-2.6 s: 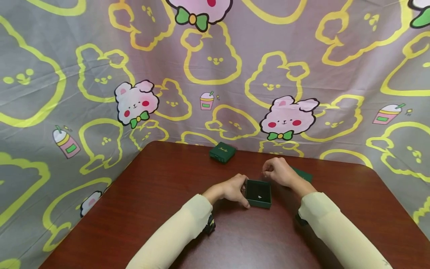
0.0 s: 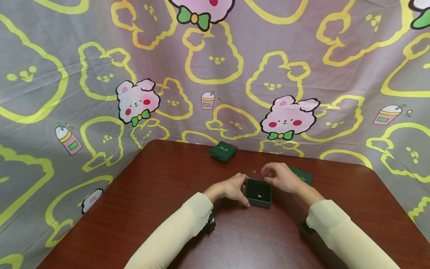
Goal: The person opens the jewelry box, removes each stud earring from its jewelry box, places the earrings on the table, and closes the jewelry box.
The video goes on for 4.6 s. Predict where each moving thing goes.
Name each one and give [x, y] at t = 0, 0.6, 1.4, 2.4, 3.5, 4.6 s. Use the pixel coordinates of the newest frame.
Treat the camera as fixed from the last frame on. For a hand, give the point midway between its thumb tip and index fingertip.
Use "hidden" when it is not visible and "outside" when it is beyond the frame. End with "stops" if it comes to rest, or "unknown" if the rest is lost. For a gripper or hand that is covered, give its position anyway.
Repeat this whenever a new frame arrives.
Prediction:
right hand: [263, 177] [264, 183] [263, 185] [258, 195] [260, 197] [262, 198]

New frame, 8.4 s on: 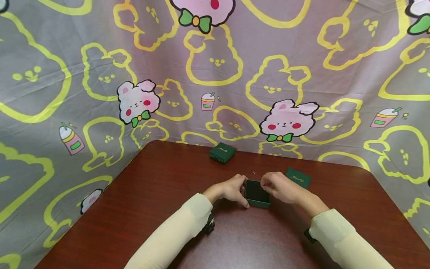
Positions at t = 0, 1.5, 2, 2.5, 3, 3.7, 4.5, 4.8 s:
small stud earring: [263, 187] [263, 181] [264, 179] [263, 178] [262, 177] stops
right hand: [263, 188] [262, 182] [264, 179] [263, 176] [262, 176] [261, 175] [266, 172] [268, 175]

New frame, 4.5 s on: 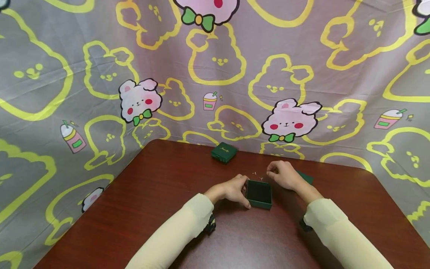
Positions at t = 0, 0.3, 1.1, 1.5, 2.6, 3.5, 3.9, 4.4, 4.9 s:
green jewelry box lid with gold lettering: [306, 178] [306, 178] [306, 178] [306, 178] [298, 180] [298, 178] [294, 179] [290, 182] [287, 185]
right hand: [267, 173] [270, 176] [282, 182] [289, 180] [295, 181] [293, 179] [288, 179] [285, 180] [280, 183]

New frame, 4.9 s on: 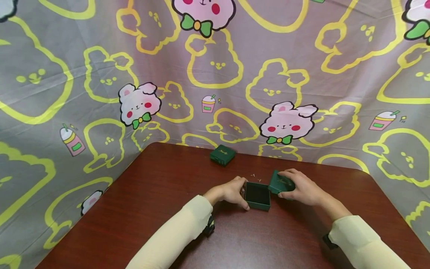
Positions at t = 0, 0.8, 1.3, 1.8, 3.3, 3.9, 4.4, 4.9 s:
green jewelry box lid with gold lettering: [281, 183] [277, 184] [274, 186] [267, 186] [257, 192] stops
right hand: [278, 184] [275, 187] [270, 189] [263, 188] [253, 196] [261, 194] stops

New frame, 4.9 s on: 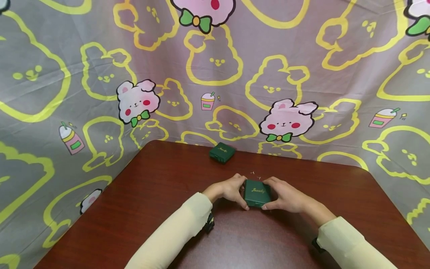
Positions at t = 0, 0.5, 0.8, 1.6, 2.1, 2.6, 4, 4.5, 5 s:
green jewelry box base: [257, 205] [257, 205] [257, 205] [257, 205] [259, 202] [263, 201] [283, 186] [292, 180] [295, 177]
green jewelry box lid with gold lettering: [257, 191] [257, 191] [257, 191] [257, 191] [258, 191] [261, 191] [282, 178] [292, 174] [297, 172]
left hand: [249, 198] [249, 198] [250, 197] [249, 198] [250, 197] [252, 198] [240, 178] [228, 161] [222, 153]
right hand: [261, 196] [261, 196] [261, 196] [262, 195] [263, 195] [266, 195] [288, 183] [297, 178] [302, 178]

